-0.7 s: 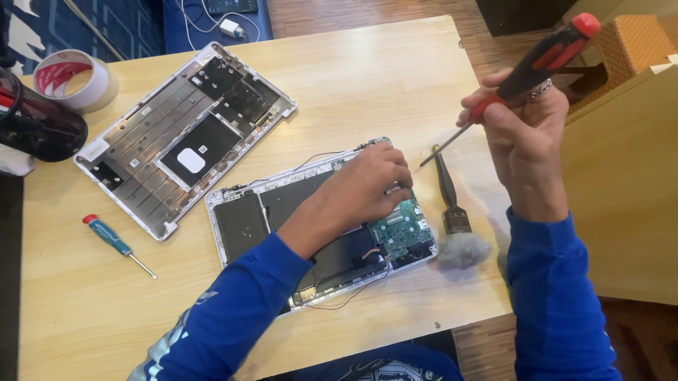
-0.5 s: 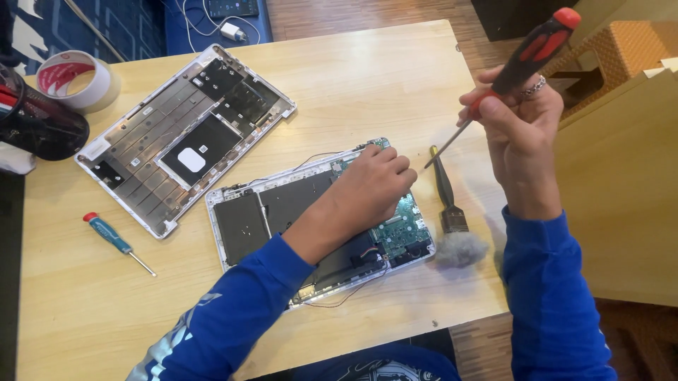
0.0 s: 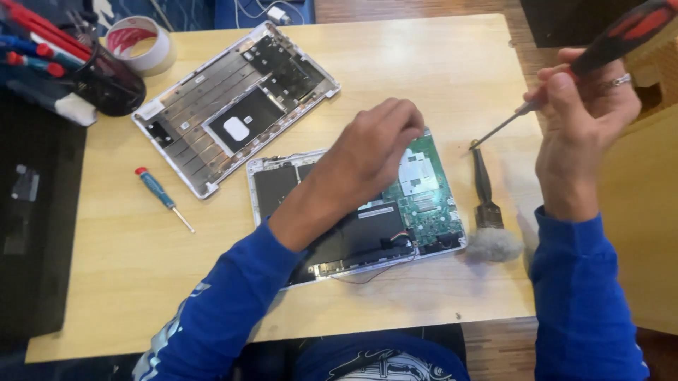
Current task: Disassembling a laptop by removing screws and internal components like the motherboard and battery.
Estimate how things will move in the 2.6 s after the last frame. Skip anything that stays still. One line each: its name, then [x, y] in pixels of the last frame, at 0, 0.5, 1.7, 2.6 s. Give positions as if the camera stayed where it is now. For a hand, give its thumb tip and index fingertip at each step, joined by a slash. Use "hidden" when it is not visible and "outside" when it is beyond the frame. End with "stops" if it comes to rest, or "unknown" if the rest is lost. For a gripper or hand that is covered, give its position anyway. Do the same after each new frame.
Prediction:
large red and black screwdriver: [581, 67] [526, 121] [436, 166] [425, 182]
left hand: [418, 130]/[415, 136] [268, 134]/[274, 148] [311, 154]/[320, 181] [309, 154]/[317, 176]
right hand: [554, 71]/[563, 56] [515, 115]/[533, 97] [406, 167]/[438, 149] [390, 177]/[425, 161]

